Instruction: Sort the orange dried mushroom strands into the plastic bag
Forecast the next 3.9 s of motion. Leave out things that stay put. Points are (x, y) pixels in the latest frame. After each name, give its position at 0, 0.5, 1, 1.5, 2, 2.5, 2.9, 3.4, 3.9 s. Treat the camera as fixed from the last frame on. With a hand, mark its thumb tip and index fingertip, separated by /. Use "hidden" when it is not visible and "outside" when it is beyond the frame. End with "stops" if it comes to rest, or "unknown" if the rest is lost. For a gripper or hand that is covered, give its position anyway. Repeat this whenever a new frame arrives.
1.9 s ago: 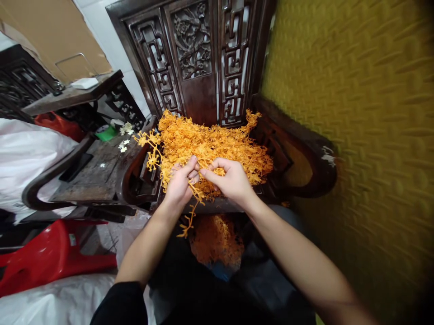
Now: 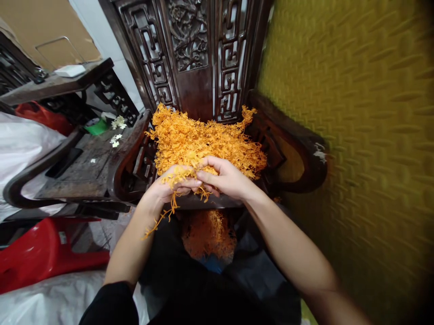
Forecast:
orange branching strand: (180, 181) (182, 202) (185, 191) (194, 175) (192, 175) (161, 171) (181, 186) (183, 192) (195, 183)
handful of small orange tufts: hidden (251, 151) hidden hidden hidden (230, 160) (227, 166) (223, 166) (217, 168)
left hand: (203, 182)/(197, 184) (200, 192)/(198, 189) (203, 189)/(207, 163) (200, 171)/(201, 166) (200, 172)/(203, 162) (183, 167)/(188, 160) (202, 180)/(203, 187) (204, 169)/(211, 179) (202, 161)/(199, 167)
right hand: (195, 174)/(198, 175) (238, 141)/(242, 141) (195, 182)/(189, 180) (203, 164)/(213, 163) (210, 156)/(219, 159) (220, 155)/(225, 153) (211, 163)/(215, 160) (203, 166)/(206, 173) (201, 167)/(205, 175)

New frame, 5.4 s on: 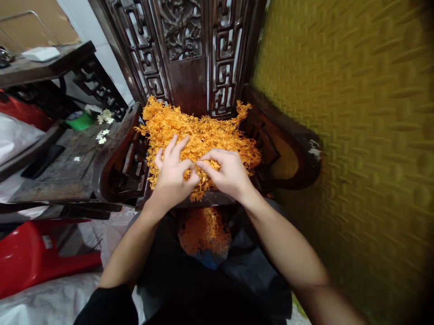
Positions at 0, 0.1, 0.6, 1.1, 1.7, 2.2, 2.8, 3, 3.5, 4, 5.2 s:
orange branching strand: (193, 179) (143, 182) (154, 180) (159, 190) (192, 176) (196, 172) (200, 172) (180, 172) (179, 191) (186, 189) (184, 192)
handful of small orange tufts: (214, 165) (278, 133) (212, 169) (270, 138) (208, 169) (212, 169) (218, 168) (276, 137) (222, 163) (213, 165) (204, 172)
left hand: (191, 172)/(191, 175) (184, 170)/(183, 175) (190, 165)/(190, 167) (189, 172)/(178, 178) (198, 171)/(195, 177) (195, 171)/(195, 176) (191, 171)/(198, 171) (183, 172)/(189, 167) (184, 171)/(185, 169) (198, 171)/(198, 172) (186, 163)/(184, 162)
right hand: (204, 156)/(204, 160) (255, 124)/(252, 131) (196, 168)/(195, 166) (253, 126)/(251, 134) (196, 176)/(194, 167) (202, 170)/(197, 164) (207, 164)/(209, 168) (252, 133)/(255, 137) (207, 163)/(203, 153) (195, 162)/(199, 165) (189, 174)/(191, 171)

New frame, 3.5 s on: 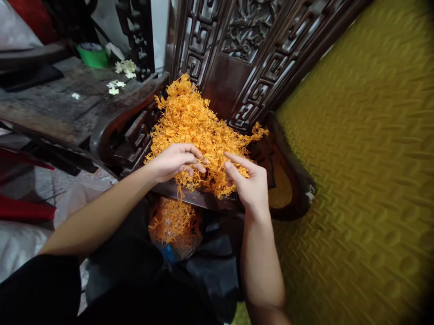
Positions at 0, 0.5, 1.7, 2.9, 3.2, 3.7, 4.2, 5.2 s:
orange branching strand: (184, 179) (194, 180) (194, 182) (189, 187) (183, 180) (201, 171) (233, 223) hidden
handful of small orange tufts: (240, 171) (232, 168) (222, 171) (234, 170) (247, 168) (235, 172) (254, 175) (96, 174)
left hand: (198, 162)/(201, 160) (215, 168)/(212, 168) (210, 156)/(206, 153) (212, 151)/(204, 154) (210, 145)/(203, 146) (220, 162)/(212, 164) (237, 232)/(231, 229) (99, 151)/(122, 151)
right hand: (226, 164)/(223, 153) (217, 158)/(216, 162) (208, 167)/(207, 165) (227, 155)/(223, 164) (241, 158)/(244, 159) (248, 150)/(249, 160) (261, 156)/(260, 155) (104, 201)/(105, 154)

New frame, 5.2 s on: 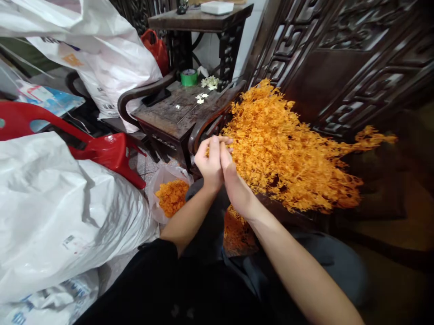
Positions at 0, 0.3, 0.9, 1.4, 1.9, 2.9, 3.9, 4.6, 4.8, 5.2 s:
handful of small orange tufts: (210, 150) (167, 163) hidden hidden hidden hidden hidden hidden hidden hidden
bushy orange branching strand: hidden hidden hidden hidden hidden hidden outside hidden hidden (324, 138)
left hand: (214, 135)/(223, 138) (172, 148)/(177, 149) (172, 163)/(170, 170) (272, 144)/(265, 140) (275, 165)/(271, 162) (300, 154)/(299, 156) (324, 176)/(324, 172) (309, 149)/(295, 150) (320, 164)/(298, 155) (292, 125)/(290, 122)
right hand: (226, 164)/(217, 137) (164, 182)/(171, 150) unknown

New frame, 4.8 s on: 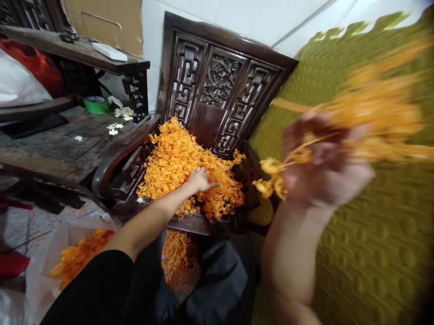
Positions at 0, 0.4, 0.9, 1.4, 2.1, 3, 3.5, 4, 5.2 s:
bushy orange branching strand: (353, 126) (209, 173) (232, 182) (220, 186) (213, 185) (209, 191) (205, 195) (193, 200) (197, 191)
left hand: (219, 183)/(207, 177) (191, 162)/(191, 158) (175, 140)/(177, 140) (219, 181)/(215, 180) (208, 172)/(198, 179) (209, 180)/(195, 185) (209, 187)/(195, 192) (199, 188)/(180, 192) (195, 166)/(182, 176)
right hand: (356, 122)/(335, 120) (231, 169)/(227, 176) (236, 163)/(231, 175) (225, 175)/(221, 176) (235, 172)/(237, 172) (235, 168)/(215, 171) (226, 170)/(219, 182) (259, 166)/(252, 176) (213, 183)/(216, 194)

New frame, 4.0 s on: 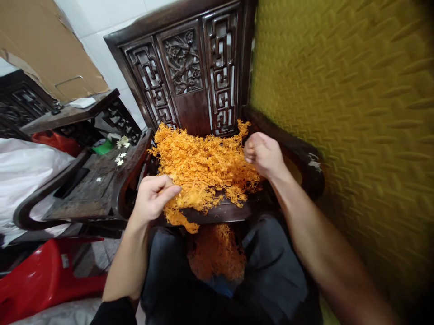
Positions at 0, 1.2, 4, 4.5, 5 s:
bushy orange branching strand: (186, 200) (190, 190) (198, 194) (195, 200) (190, 196)
left hand: (187, 188)/(172, 198) (177, 168)/(172, 182) (158, 152)/(157, 167) (178, 155)/(177, 169) (158, 154)/(161, 168)
right hand: (246, 136)/(248, 148) (203, 175)/(214, 184) (230, 150)/(234, 155) (195, 179)/(197, 177) (235, 146)/(236, 152)

